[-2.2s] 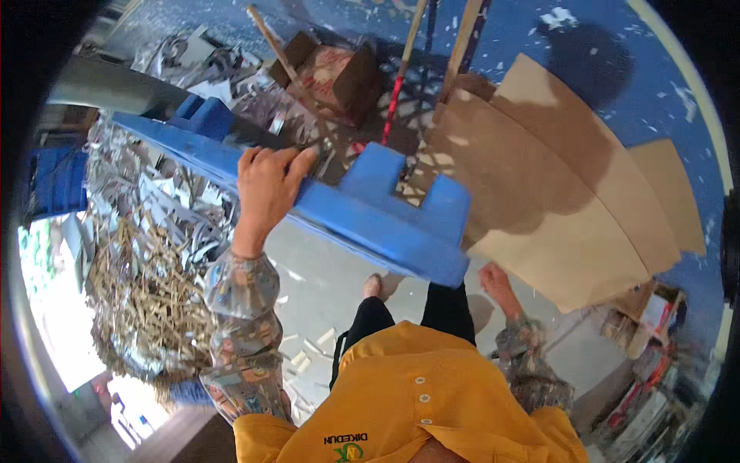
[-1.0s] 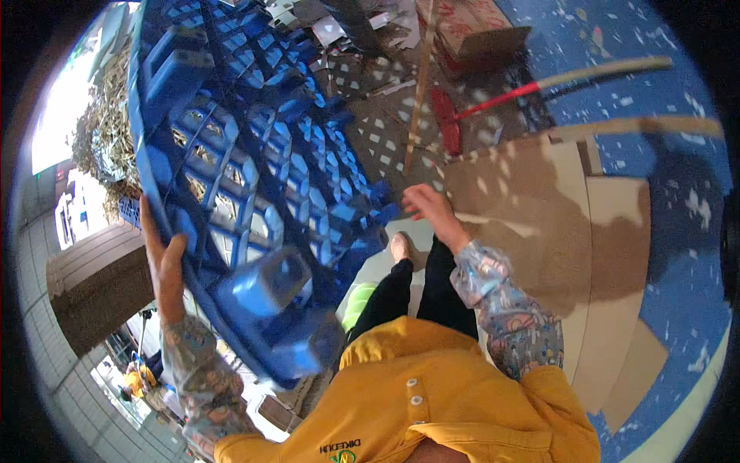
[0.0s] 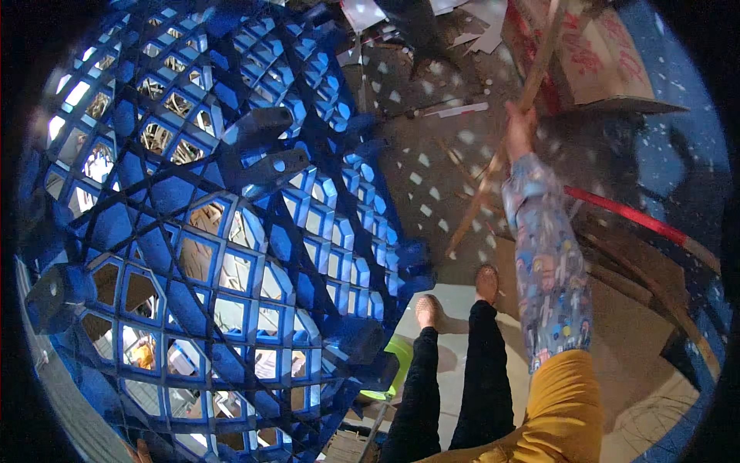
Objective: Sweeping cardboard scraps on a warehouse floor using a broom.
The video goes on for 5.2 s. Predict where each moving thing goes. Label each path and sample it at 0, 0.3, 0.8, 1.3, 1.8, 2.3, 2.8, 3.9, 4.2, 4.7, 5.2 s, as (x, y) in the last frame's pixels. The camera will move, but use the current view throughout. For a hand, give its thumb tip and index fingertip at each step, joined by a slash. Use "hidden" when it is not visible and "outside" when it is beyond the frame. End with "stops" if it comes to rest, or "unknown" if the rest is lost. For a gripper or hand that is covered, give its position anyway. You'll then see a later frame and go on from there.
blue plastic pallet: (220, 231) (200, 238) (224, 310) (370, 246) (287, 269) (266, 265) (273, 266) (437, 180) (373, 143) stops
long wooden stick: (520, 116) (652, 247) hidden hidden hidden hidden hidden hidden hidden hidden hidden
red broom with wooden handle: (676, 237) (676, 237) (676, 237) (676, 237) (676, 237) (676, 237) (676, 237) (656, 448) hidden outside outside
left hand: (144, 396)/(130, 377) (142, 418)/(128, 397) (141, 439)/(102, 423) unknown
right hand: (506, 104)/(517, 101) (516, 166)/(524, 164) (570, 430)/(583, 424) outside outside (693, 370)/(683, 361) (683, 373)/(685, 375) unknown

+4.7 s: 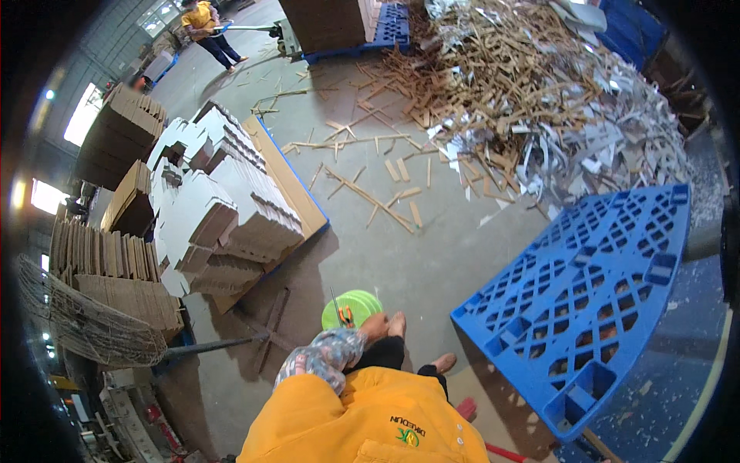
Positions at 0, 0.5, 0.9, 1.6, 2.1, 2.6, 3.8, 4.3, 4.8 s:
red broom with wooden handle: (509, 455) (485, 317) (456, 165) (337, 170) (359, 172) (511, 98) (341, 98) (358, 59) (387, 45)
left hand: (388, 325)/(386, 325) (389, 284)/(390, 280) (395, 221)/(395, 219) (357, 167)/(359, 171) (373, 173)/(375, 176) (530, 117)/(530, 119) (357, 102)/(355, 105) (374, 54)/(378, 58) (407, 46)/(408, 49)
right hand: (611, 462)/outside (554, 255)/(550, 277) (502, 119)/(504, 130) (333, 78)/(342, 84) (383, 107)/(387, 110) (494, 80)/(501, 81) (356, 35)/(355, 34) (372, 7)/(373, 6) (379, 6)/(380, 5)

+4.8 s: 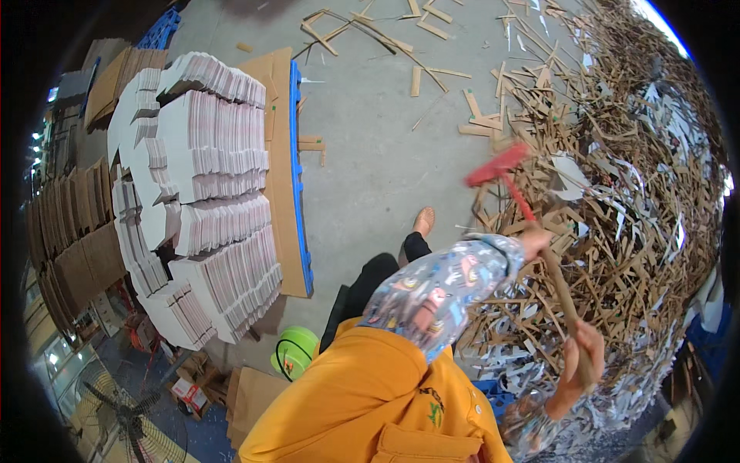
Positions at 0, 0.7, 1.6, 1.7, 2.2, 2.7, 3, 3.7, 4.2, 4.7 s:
red broom with wooden handle: (533, 226) (317, 122) (267, 41) (287, 4) (288, 74) outside (244, 49) (247, 26) outside (222, 5)
left hand: (552, 237)/(549, 237) (352, 125)/(355, 133) (310, 41)/(314, 46) outside/(338, 6) (340, 83)/(339, 86) outside (294, 43)/(295, 49) (299, 23)/(301, 26) outside (255, 7)/(256, 11)
right hand: (573, 343)/(580, 337) (398, 80)/(401, 76) outside unknown

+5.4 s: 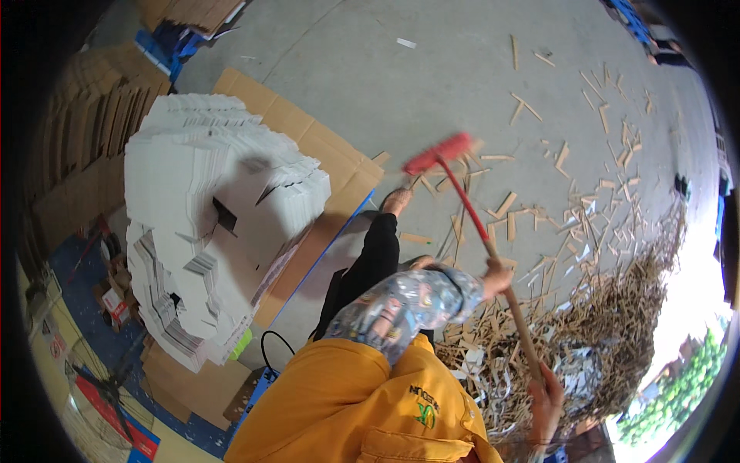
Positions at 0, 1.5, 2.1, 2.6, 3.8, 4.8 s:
red broom with wooden handle: (488, 243) (495, 412) (442, 318) (480, 374) (513, 204) (587, 95)
left hand: (489, 263)/(476, 256) (483, 419)/(478, 416) (441, 315)/(438, 317) (476, 383)/(470, 379) (501, 230)/(491, 223) (556, 116)/(552, 117)
right hand: (533, 377)/(536, 360) outside (476, 401)/(474, 399) (485, 455)/(480, 453) (531, 333)/(529, 328) (626, 210)/(620, 213)

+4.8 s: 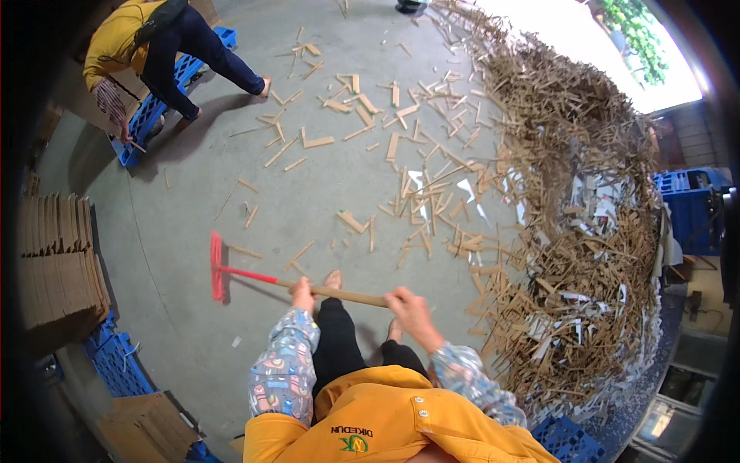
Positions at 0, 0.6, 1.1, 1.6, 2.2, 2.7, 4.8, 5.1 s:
red broom with wooden handle: (277, 281) (466, 218) (445, 254) (508, 305) (414, 332) (513, 195) (520, 373) (467, 375)
left hand: (310, 276)/(311, 281) (487, 244)/(484, 247) (454, 273)/(450, 275) (491, 338)/(488, 336) (420, 263)/(416, 260) (424, 202)/(420, 202) (442, 251)/(438, 249) (428, 260)/(427, 258)
right hand: (395, 299)/(400, 299) (531, 282)/(532, 288) (543, 318)/(540, 323) (466, 403)/(461, 402) (378, 422)/(381, 426) (483, 252)/(476, 262) (463, 373)/(456, 377) (397, 392)/(388, 397)

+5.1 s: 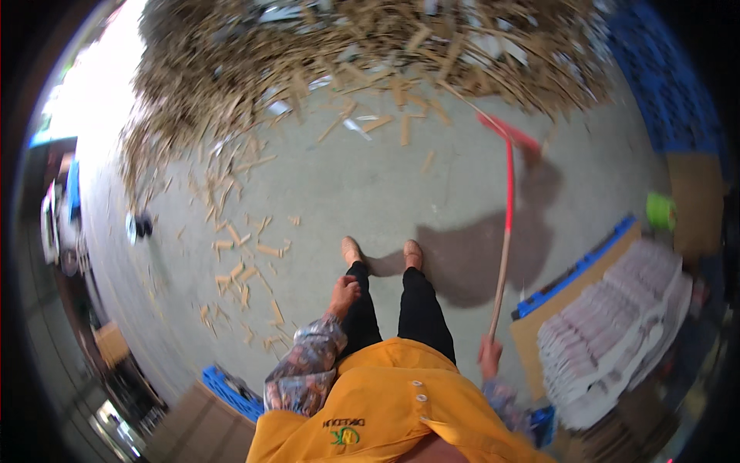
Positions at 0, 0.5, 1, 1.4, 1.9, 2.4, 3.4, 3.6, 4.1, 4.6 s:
red broom with wooden handle: (509, 229) (509, 195) (358, 179) (249, 233) (284, 359) (260, 326) (231, 236) (195, 203) (237, 327) (279, 408)
left hand: (357, 283)/(357, 279) (367, 273)/(366, 270) (348, 286)/(347, 285) (295, 272)/(303, 269) (296, 330)/(297, 327) (277, 296)/(281, 294) (264, 206)/(264, 208) (212, 169)/(222, 171) (235, 303)/(244, 308) (322, 378)/(325, 375)
right hand: (487, 334)/(486, 346) (507, 293)/(510, 305) (426, 232)/(435, 237) (334, 264)/(346, 269) (267, 317)/(269, 307) (226, 286)/(231, 281) (169, 172)/(173, 169) (127, 169)/(134, 161) (197, 276)/(199, 269) (258, 381)/(256, 372)

